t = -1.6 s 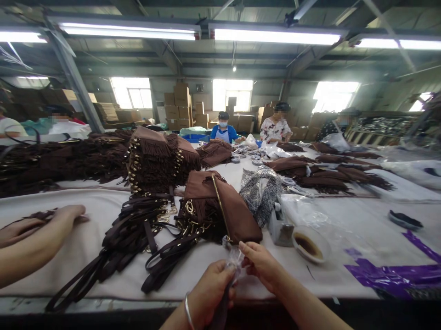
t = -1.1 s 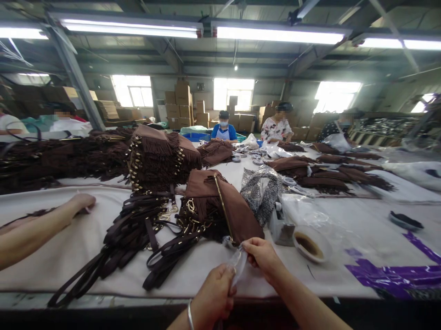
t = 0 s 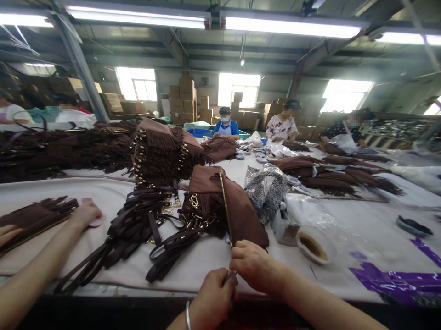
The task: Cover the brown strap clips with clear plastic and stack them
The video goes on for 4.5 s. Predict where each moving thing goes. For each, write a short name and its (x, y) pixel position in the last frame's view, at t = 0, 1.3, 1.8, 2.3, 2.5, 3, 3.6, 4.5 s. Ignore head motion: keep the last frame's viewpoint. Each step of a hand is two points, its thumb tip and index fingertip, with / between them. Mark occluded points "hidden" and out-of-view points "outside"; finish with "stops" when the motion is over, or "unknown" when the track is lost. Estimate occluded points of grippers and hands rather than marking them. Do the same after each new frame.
brown strap with gold clip: (228, 276) hidden hidden (231, 267) (230, 273) (224, 285) (223, 279) (228, 289)
clear plastic sleeve: (229, 273) hidden hidden (235, 261) (233, 266) (223, 279) (223, 273) (234, 276)
right hand: (236, 271)/(239, 275) (291, 215)/(291, 217) unknown

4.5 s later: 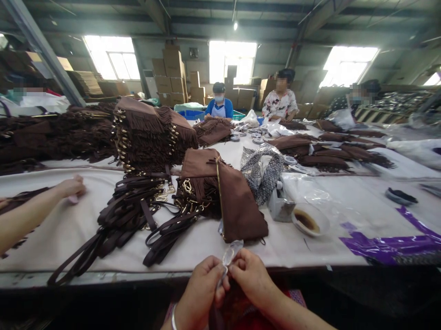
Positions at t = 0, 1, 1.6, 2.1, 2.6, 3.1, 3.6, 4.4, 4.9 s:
brown strap with gold clip: (225, 269) (231, 281) (242, 283) (239, 283) (236, 286) (237, 283) (235, 265) (229, 282) (231, 283)
clear plastic sleeve: (230, 256) (234, 269) (244, 292) (246, 294) (244, 298) (239, 292) (234, 258) (230, 274) (232, 278)
left hand: (227, 264)/(226, 273) (222, 274)/(231, 280) (236, 277)/(240, 270) (235, 272)/(234, 282) (235, 277)/(233, 287) (233, 273)/(231, 283) (237, 286)/(242, 298) (233, 285)/(233, 290) (231, 283)/(235, 285)
right hand: (228, 268)/(228, 263) (232, 277)/(231, 276) (242, 282)/(234, 271) (242, 280)/(238, 277) (241, 277)/(234, 285) (234, 279)/(244, 293) (235, 284)/(237, 294) (232, 277)/(238, 285) (236, 276)/(242, 285)

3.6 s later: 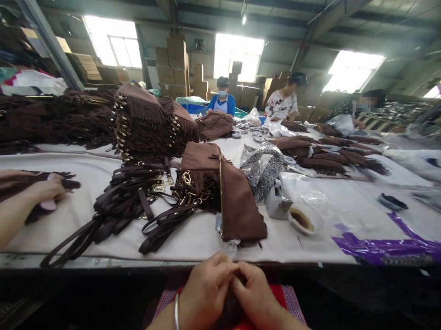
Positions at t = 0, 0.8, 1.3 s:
brown strap with gold clip: (230, 257) (224, 272) (226, 273)
clear plastic sleeve: (230, 250) (225, 265) (227, 269)
left hand: (232, 276)/(236, 287) (227, 275)/(227, 280) (227, 272)/(230, 275)
right hand: (230, 274)/(231, 284) (227, 268)/(233, 276) (231, 266)/(237, 276)

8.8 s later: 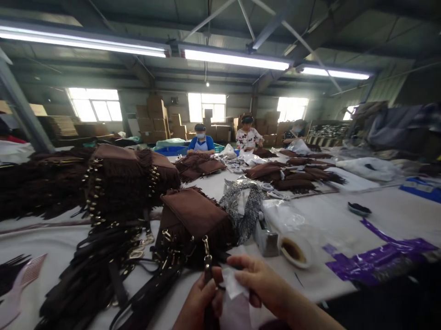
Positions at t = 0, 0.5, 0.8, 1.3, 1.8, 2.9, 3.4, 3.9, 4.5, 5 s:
brown strap with gold clip: (208, 273) (213, 281) (207, 281) (216, 290) (219, 291) (222, 286) (230, 299) (227, 311) (223, 307) (221, 318)
clear plastic sleeve: (234, 298) (235, 290) (246, 298) outside outside outside outside (226, 307) (217, 293) (216, 292)
left hand: (217, 281)/(223, 275) (231, 288)/(226, 296) (222, 301)/(217, 301) (229, 314)/(228, 312) (231, 309)/(231, 313) (230, 295)/(231, 301) (215, 247)/(219, 249) (221, 264)/(223, 271) (214, 279)/(219, 288) (208, 273)/(212, 276)
right hand: (232, 277)/(227, 265) (234, 266)/(234, 273) (241, 272)/(246, 280) outside outside (234, 323)/(240, 329) outside (217, 274)/(217, 286) (208, 262)/(209, 272) (207, 304)/(210, 311)

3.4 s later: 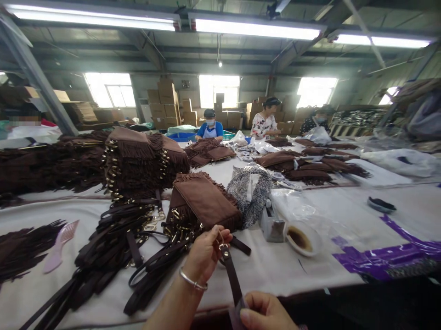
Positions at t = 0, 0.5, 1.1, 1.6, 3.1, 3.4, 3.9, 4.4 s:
brown strap with gold clip: (231, 272) (227, 281) (224, 278) (221, 286) (199, 289) (201, 277) (198, 284) (200, 272)
clear plastic sleeve: (237, 316) (227, 278) (219, 266) (218, 264) (202, 269) (206, 264) (203, 262) (205, 257)
left hand: (219, 226)/(223, 228) (224, 241)/(226, 248) (217, 254)/(221, 262) (211, 248)/(215, 251) (206, 264)/(211, 271) (207, 275)/(212, 285) (200, 265)/(208, 278) (203, 260)/(208, 275)
right hand: (242, 314)/(243, 322) (219, 250)/(219, 260) (211, 238)/(212, 248) (209, 273)/(212, 279) (201, 244)/(205, 252) (203, 235)/(209, 240) (203, 237)/(207, 243) (209, 234)/(212, 244)

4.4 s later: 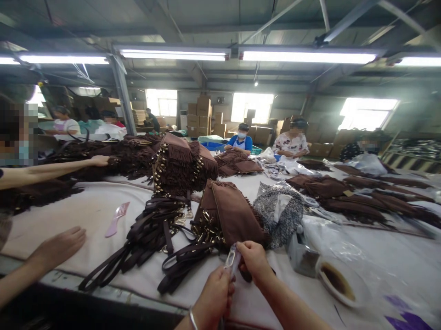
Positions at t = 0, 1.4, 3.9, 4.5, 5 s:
brown strap with gold clip: (228, 273) (220, 289) hidden (225, 285) (222, 290)
clear plastic sleeve: (232, 261) (221, 285) hidden (225, 280) (222, 285)
left hand: (233, 262)/(234, 279) (224, 272)/(229, 284) unknown
right hand: (237, 240)/(239, 252) (227, 276)/(230, 283) (314, 267)/(312, 274) (231, 279)/(229, 288) (230, 285)/(230, 290)

